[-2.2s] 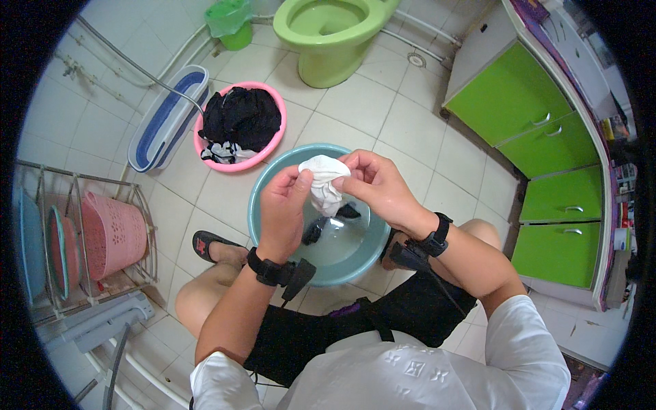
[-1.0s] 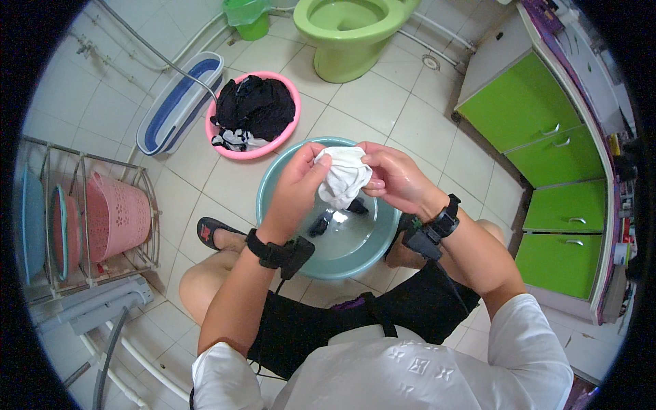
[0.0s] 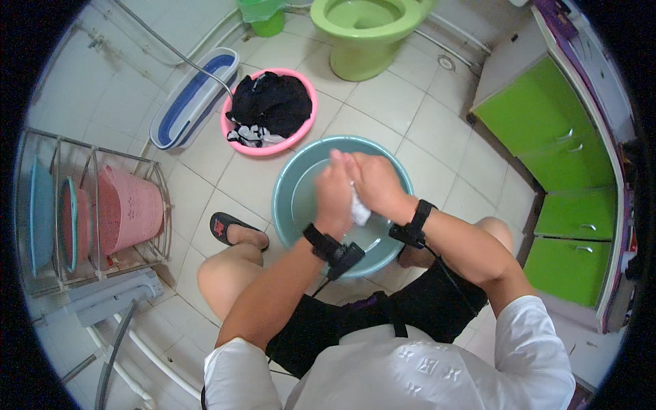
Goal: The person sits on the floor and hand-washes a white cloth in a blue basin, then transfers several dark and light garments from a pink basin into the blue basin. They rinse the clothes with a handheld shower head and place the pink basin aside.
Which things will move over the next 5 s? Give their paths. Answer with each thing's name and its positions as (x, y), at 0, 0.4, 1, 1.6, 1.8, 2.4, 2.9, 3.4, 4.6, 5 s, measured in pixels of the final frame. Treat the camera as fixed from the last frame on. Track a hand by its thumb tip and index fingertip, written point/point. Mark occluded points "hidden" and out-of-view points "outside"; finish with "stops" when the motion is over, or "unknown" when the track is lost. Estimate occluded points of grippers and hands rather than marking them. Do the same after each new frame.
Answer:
white sock: (359, 207) (362, 202) (360, 172) (270, 149) (264, 131) stops
black sock: (337, 222) (337, 222) (337, 222) (337, 222) (337, 222) (337, 223) (340, 213) (359, 214) (348, 216) (332, 206)
black sock: (378, 206) (378, 206) (378, 206) (372, 207) (371, 207) (369, 207) (353, 206) (363, 210) (350, 221) (337, 211)
left hand: (331, 152)/(352, 168) (331, 153)/(350, 169) (321, 156)/(356, 160) (261, 150)/(273, 153) (275, 163)/(278, 171) (334, 238)/(332, 235) (340, 212)/(341, 211) (348, 204)/(349, 205) (338, 213)/(349, 213) (331, 212)/(342, 207)
right hand: (340, 165)/(348, 178) (345, 158)/(349, 172) (370, 139)/(365, 158) (370, 198)/(365, 189) (375, 198)/(374, 191) (373, 224)/(372, 218) (357, 200)/(353, 199) (365, 196)/(359, 202) (345, 201)/(353, 207) (331, 209)/(338, 212)

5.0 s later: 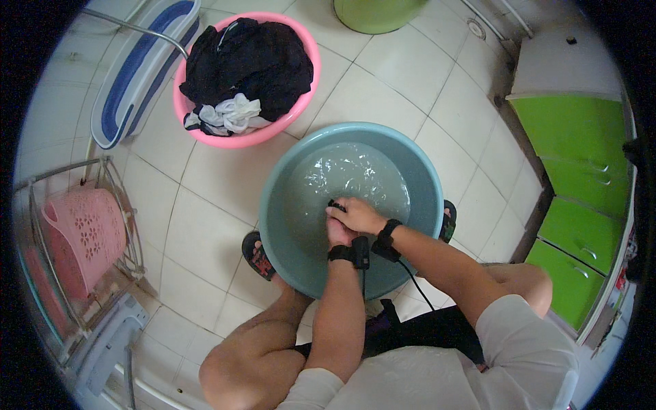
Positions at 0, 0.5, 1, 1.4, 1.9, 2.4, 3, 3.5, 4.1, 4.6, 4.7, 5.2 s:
black sock: (335, 206) (345, 208) (353, 205) (355, 215) hidden hidden hidden (422, 310) (422, 305) (423, 302) (425, 304) (432, 311)
black sock: (339, 207) (345, 205) (364, 177) (354, 213) hidden hidden hidden (387, 224) (400, 233) (411, 240) (409, 241) (400, 244)
left hand: (330, 204)/(344, 198) (331, 205)/(345, 198) (337, 202)/(349, 198) (337, 200)/(350, 198) (333, 196)/(348, 194) (345, 183)/(356, 171) (339, 213)/(378, 205) (349, 213)/(361, 215) (370, 211)/(393, 204) (381, 211)/(401, 213) (375, 213)/(394, 212) (374, 215)/(391, 212)
right hand: (333, 209)/(341, 209) (345, 195)/(350, 191) (355, 180)/(358, 177) (342, 195)/(352, 199) (342, 201)/(350, 208) (373, 202)/(367, 196) (373, 241)/(374, 231) (399, 219)/(398, 216) (390, 233)/(394, 232) (392, 219)/(396, 222) (388, 225)/(391, 228) (389, 222)/(391, 223)

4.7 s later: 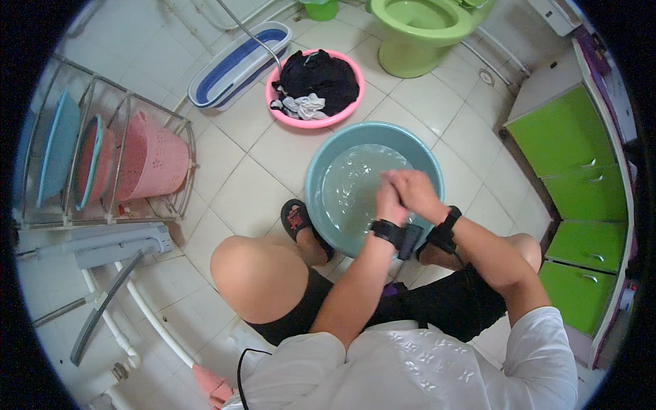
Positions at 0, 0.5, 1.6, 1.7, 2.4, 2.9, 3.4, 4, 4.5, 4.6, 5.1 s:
black sock: (413, 197) (406, 199) (395, 197) (382, 192) (380, 194) (389, 190) hidden hidden (397, 191) (390, 176) (398, 183)
black sock: (413, 197) (406, 199) (395, 197) (382, 192) (380, 194) (389, 190) hidden hidden (397, 191) (394, 174) (401, 182)
left hand: (388, 172)/(402, 175) (388, 174)/(401, 177) (378, 168)/(395, 175) (377, 164)/(394, 171) (384, 165)/(401, 171) (376, 159)/(391, 164) (396, 138)/(407, 143) (390, 160)/(404, 169) (386, 159)/(401, 172) (381, 151)/(389, 161) (387, 163)/(404, 168)
right hand: (395, 170)/(399, 183) (396, 168)/(399, 179) (380, 172)/(380, 181) (381, 172)/(384, 180) (381, 167)/(385, 176) (384, 166)/(387, 170) (409, 161)/(408, 164) (395, 182)/(398, 187) (396, 159)/(397, 160) (402, 155)/(401, 157) (390, 179)/(388, 175)

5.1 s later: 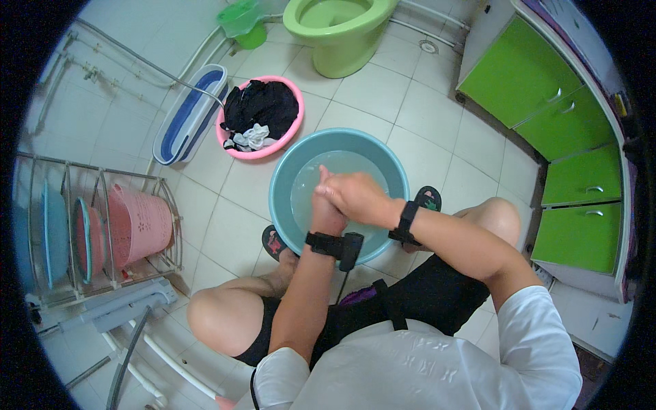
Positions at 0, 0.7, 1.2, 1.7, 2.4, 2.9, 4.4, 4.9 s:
black sock: (343, 187) (359, 191) (360, 188) (360, 185) (344, 196) (350, 200) (353, 207) (348, 194)
black sock: (345, 185) (359, 191) (360, 188) (360, 185) (344, 196) (353, 197) (353, 207) (348, 194)
left hand: (328, 171)/(345, 170) (335, 172)/(349, 172) (328, 174)/(344, 177) (338, 170)/(351, 176) (322, 169)/(344, 171) (341, 198)/(339, 201) (339, 202)/(348, 201) (337, 186)/(346, 186)
right hand: (330, 186)/(329, 183) (336, 169)/(348, 180) (328, 181)/(344, 191) (344, 154)/(351, 168) (334, 176)/(346, 187) (350, 195)/(354, 194) (343, 190)/(351, 191) (343, 192)/(342, 191)

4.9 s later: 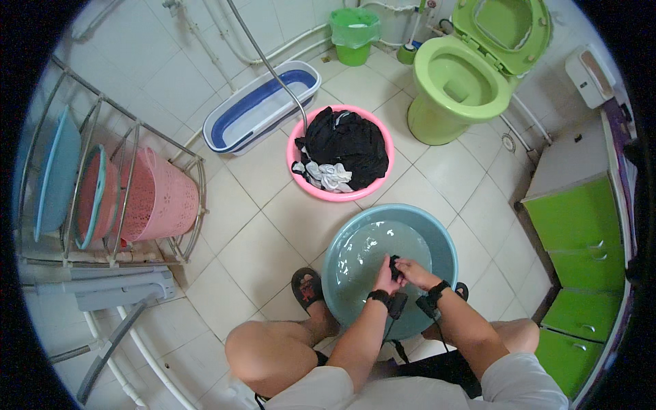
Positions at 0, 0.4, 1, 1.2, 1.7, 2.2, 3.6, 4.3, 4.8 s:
left hand: (387, 255)/(397, 260) (390, 261)/(396, 265) (385, 228)/(382, 246) (390, 218)/(384, 244) (400, 226)/(396, 250) (440, 285)/(432, 248) (366, 228)/(355, 201) (330, 235)/(328, 232) (321, 250)/(317, 259)
right hand: (394, 267)/(392, 263) (397, 282)/(403, 278) (449, 294)/(453, 279) (463, 287)/(467, 274) (443, 274)/(449, 255) (435, 252)/(412, 248) (394, 258)/(387, 259) (437, 259)/(449, 250) (450, 282)/(452, 283)

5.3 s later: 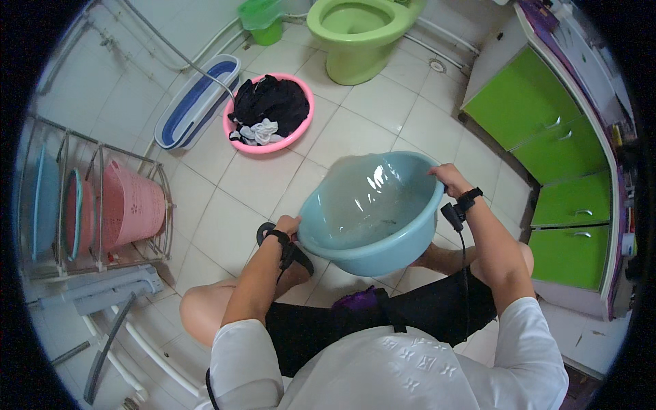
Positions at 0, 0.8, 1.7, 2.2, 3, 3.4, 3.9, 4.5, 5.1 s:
round blue basin: (371, 212) (359, 193) (375, 183) (370, 207) (382, 183) (375, 139) (357, 164) (334, 204) (362, 173)
left hand: (302, 214)/(297, 231) (280, 206)/(283, 217) (303, 198)/(306, 209) (315, 239)/(309, 246) (314, 217)/(319, 224) (282, 163)/(286, 167) (261, 158)/(263, 168) (254, 147)/(259, 149) (302, 102)/(301, 106)
right hand: (428, 171)/(430, 176) (420, 163)/(419, 166) (444, 164)/(442, 163) (414, 149)/(417, 155) (447, 161)/(447, 157) (449, 155)/(449, 151) (425, 170)/(422, 171) (402, 207)/(404, 212) (415, 194)/(418, 198)

